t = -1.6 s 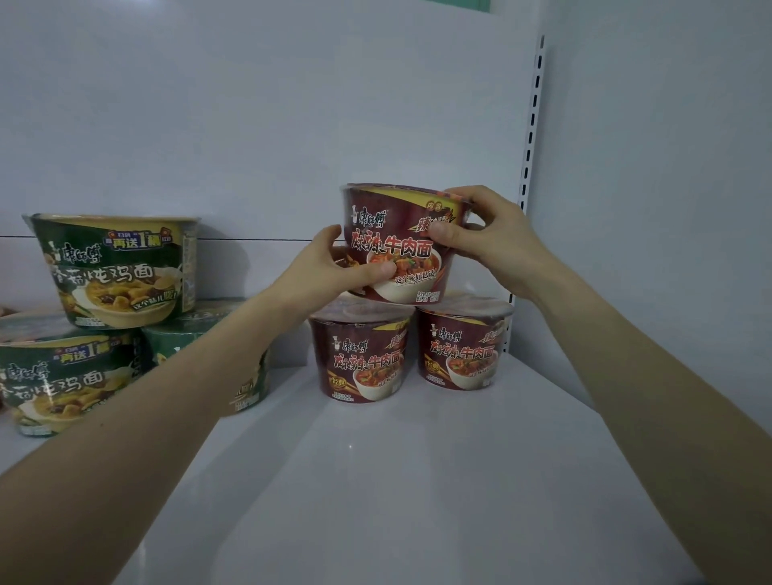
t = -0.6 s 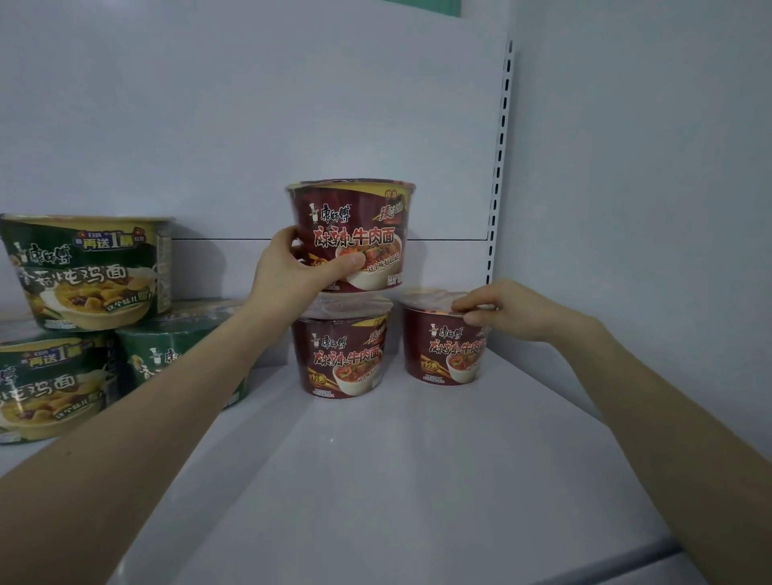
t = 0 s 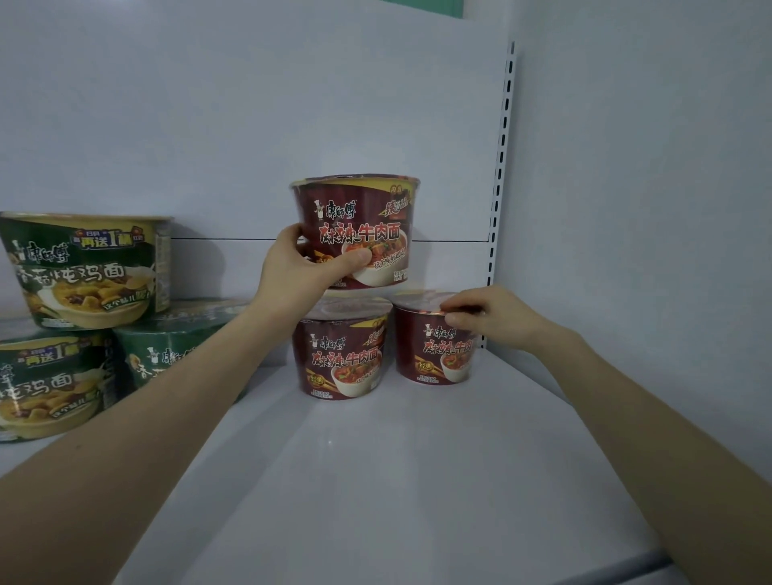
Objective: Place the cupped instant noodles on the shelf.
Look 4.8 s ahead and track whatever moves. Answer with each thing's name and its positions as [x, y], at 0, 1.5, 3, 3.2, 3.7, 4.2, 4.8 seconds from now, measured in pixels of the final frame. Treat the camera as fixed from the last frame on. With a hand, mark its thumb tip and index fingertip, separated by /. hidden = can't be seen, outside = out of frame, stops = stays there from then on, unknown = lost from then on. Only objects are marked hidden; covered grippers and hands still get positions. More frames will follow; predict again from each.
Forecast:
maroon instant noodle cup: [356, 232] [369, 230] [398, 260] [391, 263] [387, 263] [388, 263] [378, 263]
left hand: [364, 249]/[332, 227] [380, 250]/[344, 227] [426, 463]/[416, 429] [420, 449]/[419, 418] [419, 447]/[419, 419] [419, 453]/[415, 427] [395, 443]/[376, 412]
right hand: [446, 318]/[437, 307] [459, 303]/[457, 309] [411, 234]/[441, 215] [405, 239]/[435, 218] [398, 240]/[429, 218] [401, 232]/[445, 220] [396, 215]/[391, 219]

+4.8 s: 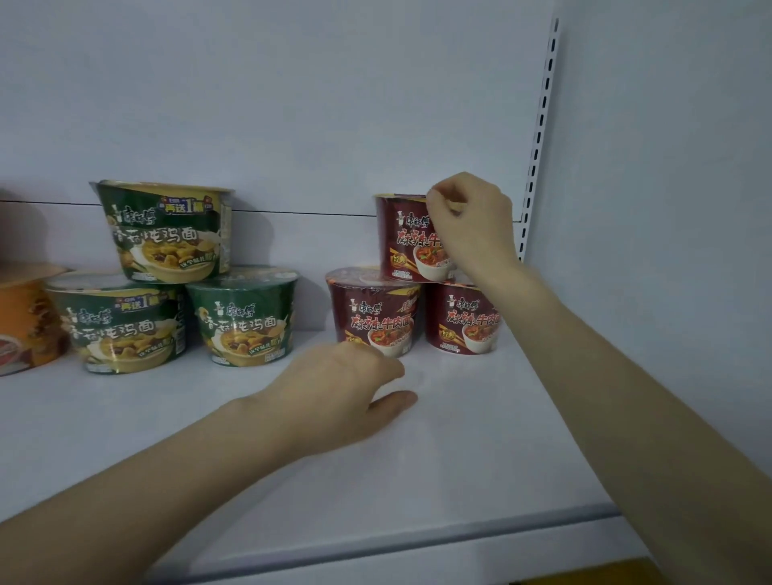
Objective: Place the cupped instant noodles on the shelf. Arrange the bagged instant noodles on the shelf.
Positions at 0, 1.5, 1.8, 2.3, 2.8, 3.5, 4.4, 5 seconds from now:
right hand: [434, 188]/[428, 193] outside outside outside outside outside outside outside

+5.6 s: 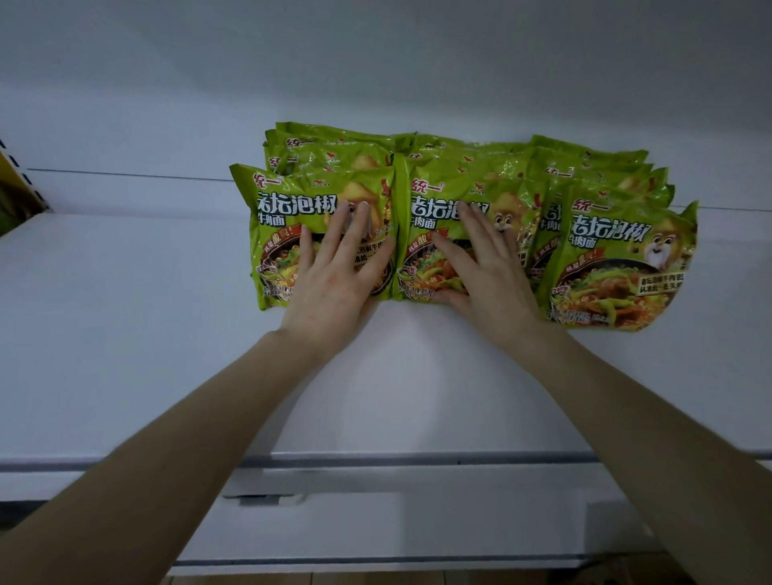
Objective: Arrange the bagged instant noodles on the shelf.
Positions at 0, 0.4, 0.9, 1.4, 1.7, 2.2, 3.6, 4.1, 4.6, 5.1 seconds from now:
green instant noodle packet: [619, 262] [619, 262] [612, 259] [600, 251] [604, 249] [588, 247] [579, 249] [593, 245] [599, 242] [608, 249]
left hand: [368, 285]/[381, 236] [353, 285]/[377, 238] [424, 285]/[447, 242] [445, 296]/[472, 246] [521, 302]/[538, 239] [540, 293]/[558, 229] [574, 295]/[559, 232] [478, 296]/[503, 231] [485, 286]/[493, 224] [434, 278]/[436, 220]
right hand: [438, 297]/[435, 237] [437, 296]/[434, 235] [555, 297]/[581, 233] [568, 297]/[583, 239] [583, 287]/[593, 241] [618, 205]/[630, 184] [638, 138]/[647, 135] [584, 306]/[577, 232] [573, 286]/[577, 218] [480, 273]/[479, 200]

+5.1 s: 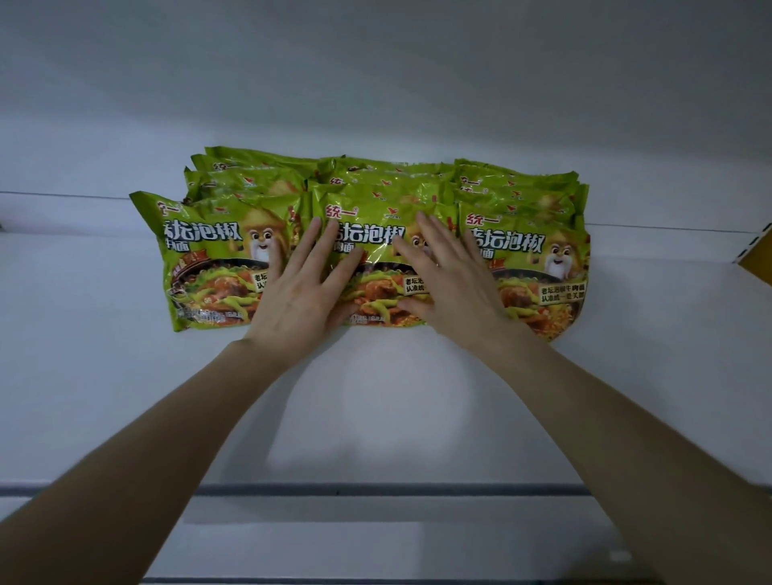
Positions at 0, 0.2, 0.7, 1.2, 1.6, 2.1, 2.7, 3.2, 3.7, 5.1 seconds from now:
green instant noodle packet: [232, 259] [236, 258] [242, 257] [248, 255] [249, 258] [259, 260] [261, 261] [256, 261] [251, 274] [251, 274]
left hand: [352, 300]/[350, 243] [301, 298]/[289, 234] [278, 311]/[276, 237] [261, 313]/[251, 235] [202, 242]/[109, 195] [220, 232]/[160, 172] [204, 211]/[154, 172] [281, 314]/[283, 244] [331, 317]/[360, 263] [549, 490]/[491, 508]
right hand: [395, 296]/[390, 224] [375, 305]/[374, 228] [355, 301]/[344, 228] [353, 299]/[345, 228] [293, 297]/[286, 211] [274, 300]/[253, 213] [264, 297]/[239, 209] [398, 311]/[392, 245] [479, 330]/[486, 266] [673, 280]/[647, 272]

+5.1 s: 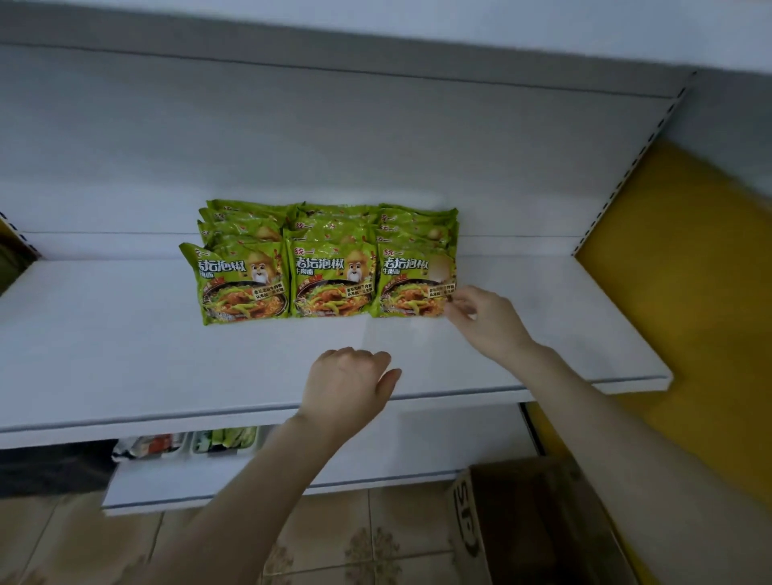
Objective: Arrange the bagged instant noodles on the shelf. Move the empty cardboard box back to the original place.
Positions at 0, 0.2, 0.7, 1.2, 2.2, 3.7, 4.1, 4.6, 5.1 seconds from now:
empty brown cardboard box: [537, 531] [537, 531] [537, 531] [537, 531] [552, 571] [554, 584] outside outside outside
left hand: [388, 382]/[369, 390] [399, 404]/[373, 405] [547, 466]/[508, 430] [644, 543]/[603, 539] [503, 580]/[479, 557] [469, 572]/[460, 512] outside/[423, 545] outside unknown
right hand: [446, 301]/[448, 293] [489, 320]/[496, 308] [714, 402]/[723, 381] outside [618, 555]/[632, 546] [683, 574]/[677, 562] outside/[684, 580] outside outside

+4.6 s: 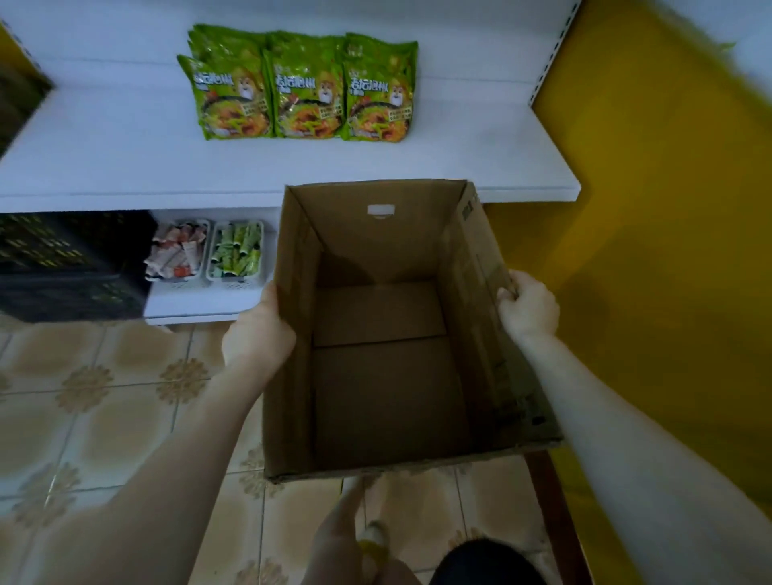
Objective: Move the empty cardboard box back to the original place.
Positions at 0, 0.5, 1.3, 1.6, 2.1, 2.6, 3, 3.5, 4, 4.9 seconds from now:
empty brown cardboard box: [392, 335] [179, 336] outside outside outside outside outside outside outside outside
left hand: [274, 319]/[273, 277] outside outside outside outside unknown
right hand: [502, 284]/[506, 267] [296, 218]/[299, 204] outside outside outside outside outside outside outside outside

